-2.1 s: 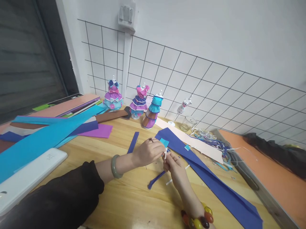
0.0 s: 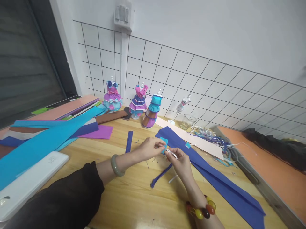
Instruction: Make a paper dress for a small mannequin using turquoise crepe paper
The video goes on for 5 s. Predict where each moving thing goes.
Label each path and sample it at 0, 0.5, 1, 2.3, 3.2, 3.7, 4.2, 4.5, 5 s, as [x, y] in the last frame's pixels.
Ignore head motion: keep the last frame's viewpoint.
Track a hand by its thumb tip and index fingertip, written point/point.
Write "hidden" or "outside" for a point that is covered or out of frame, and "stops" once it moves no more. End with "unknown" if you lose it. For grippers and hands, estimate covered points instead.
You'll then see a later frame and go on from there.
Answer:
white tape backing strip: [172, 154] [204, 132] hidden hidden hidden hidden hidden hidden hidden
left hand: [164, 148]/[166, 146] [165, 140]/[161, 152] [165, 155]/[154, 159] [151, 138]/[143, 145] stops
right hand: [164, 151]/[165, 153] [200, 135]/[200, 131] [196, 162]/[194, 159] [172, 157]/[169, 155] [175, 157]/[170, 157] [176, 157]/[172, 158] [176, 156]/[173, 159] [177, 156]/[174, 157] [177, 154]/[176, 160]

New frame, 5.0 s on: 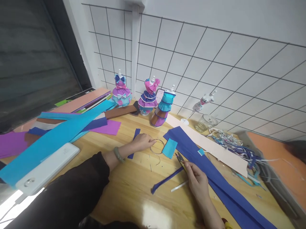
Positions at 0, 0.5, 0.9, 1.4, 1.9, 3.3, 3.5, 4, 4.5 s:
turquoise crepe paper piece with blue edges: [169, 148] [169, 148] [169, 148] [169, 148] [169, 148] [188, 158] [171, 166] [170, 164] [169, 167]
left hand: [157, 141]/[148, 147] [157, 141]/[148, 146] [155, 141]/[152, 138] [152, 141]/[152, 142] [152, 142]/[152, 142] [164, 140]/[163, 150] [169, 146]/[174, 164] [169, 164]/[173, 163] [168, 166]/[172, 164]
right hand: [185, 164]/[183, 168] [184, 166]/[194, 181] [184, 165]/[194, 180] [182, 164]/[192, 178] [174, 158]/[174, 153] [193, 175]/[187, 165] [183, 180]/[175, 171] [188, 171]/[185, 163] [177, 165]/[176, 163]

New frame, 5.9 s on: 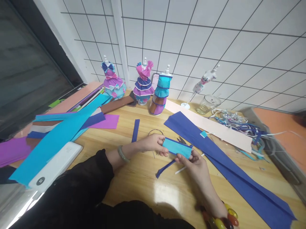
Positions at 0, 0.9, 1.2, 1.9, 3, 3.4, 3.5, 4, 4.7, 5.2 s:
turquoise crepe paper piece with blue edges: [177, 148] [177, 149] [178, 147] [175, 146] [175, 159] [175, 160] [175, 159] [175, 161] [182, 158] [184, 156]
left hand: [171, 153]/[168, 147] [170, 153]/[168, 147] [170, 149]/[169, 142] [172, 145]/[168, 131] [172, 156]/[176, 143] [172, 155]/[174, 149] [172, 155]/[171, 152] [172, 157]/[170, 156] [157, 127]/[158, 125] [153, 130]/[156, 124]
right hand: [178, 155]/[182, 150] [180, 154]/[187, 141] [181, 153]/[188, 140] [179, 153]/[184, 142] [179, 152]/[181, 145] [179, 153]/[181, 146] [179, 153]/[181, 146] [178, 154]/[181, 145] [186, 152]/[188, 146] [188, 150]/[189, 145]

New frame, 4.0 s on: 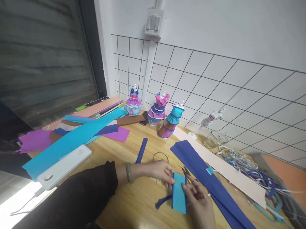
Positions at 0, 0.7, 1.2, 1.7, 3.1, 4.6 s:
turquoise crepe paper piece with blue edges: [179, 193] [186, 192] [188, 191] [196, 179] [196, 169] [196, 169]
left hand: [177, 185]/[174, 184] [164, 150]/[165, 149] [160, 153]/[163, 147] [159, 152]/[163, 150] [160, 153]/[162, 152] [158, 146]/[160, 143]
right hand: [182, 185]/[185, 176] [191, 184]/[194, 179] [194, 183]/[195, 178] [201, 172]/[201, 167] [169, 175]/[166, 178] [224, 225]/[220, 209]

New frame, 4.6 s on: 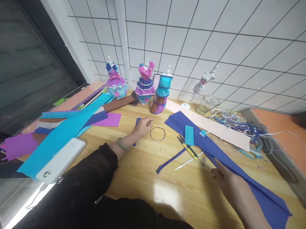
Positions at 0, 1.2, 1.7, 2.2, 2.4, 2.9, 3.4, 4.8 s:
short flat dark blue paper strip: [137, 127] [136, 132] [171, 155] [173, 155] [173, 156] [176, 163] [170, 164] [177, 151]
left hand: [152, 123]/[154, 120] [139, 128]/[139, 128] [167, 160]/[170, 150] [165, 158]/[169, 148] [166, 159]/[170, 149] [177, 165]/[174, 162] [170, 149]/[167, 156] [168, 151]/[167, 138]
right hand: [214, 172]/[211, 161] [188, 155]/[184, 150] [180, 158]/[179, 144] [183, 155]/[183, 144] [181, 156]/[181, 146] [174, 159]/[175, 148] [175, 159]/[174, 148] [187, 151]/[189, 142]

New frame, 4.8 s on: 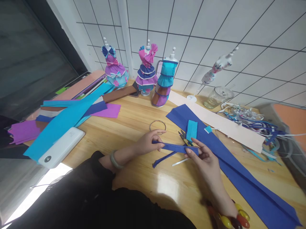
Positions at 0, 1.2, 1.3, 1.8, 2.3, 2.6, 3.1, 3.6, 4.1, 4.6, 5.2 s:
short flat dark blue paper strip: [175, 148] [173, 141] [173, 140] [172, 140] [174, 139] [173, 139] [171, 138] [172, 139] [171, 139] stops
left hand: [166, 147]/[167, 133] [160, 132]/[158, 122] [160, 131]/[158, 123] [160, 132]/[157, 123] [155, 125]/[154, 121] [160, 131]/[158, 124] [160, 132]/[158, 123] [161, 133]/[159, 124] [162, 140]/[160, 129] [161, 140]/[162, 130] [161, 139]/[160, 137]
right hand: [187, 148]/[191, 138] [185, 149]/[188, 141] [185, 149]/[188, 141] [185, 149]/[189, 141] [186, 148]/[190, 141] [185, 148]/[189, 141] [185, 150]/[187, 141] [184, 150]/[184, 145] [185, 152]/[184, 152] [186, 151]/[184, 152] [185, 151]/[184, 148]

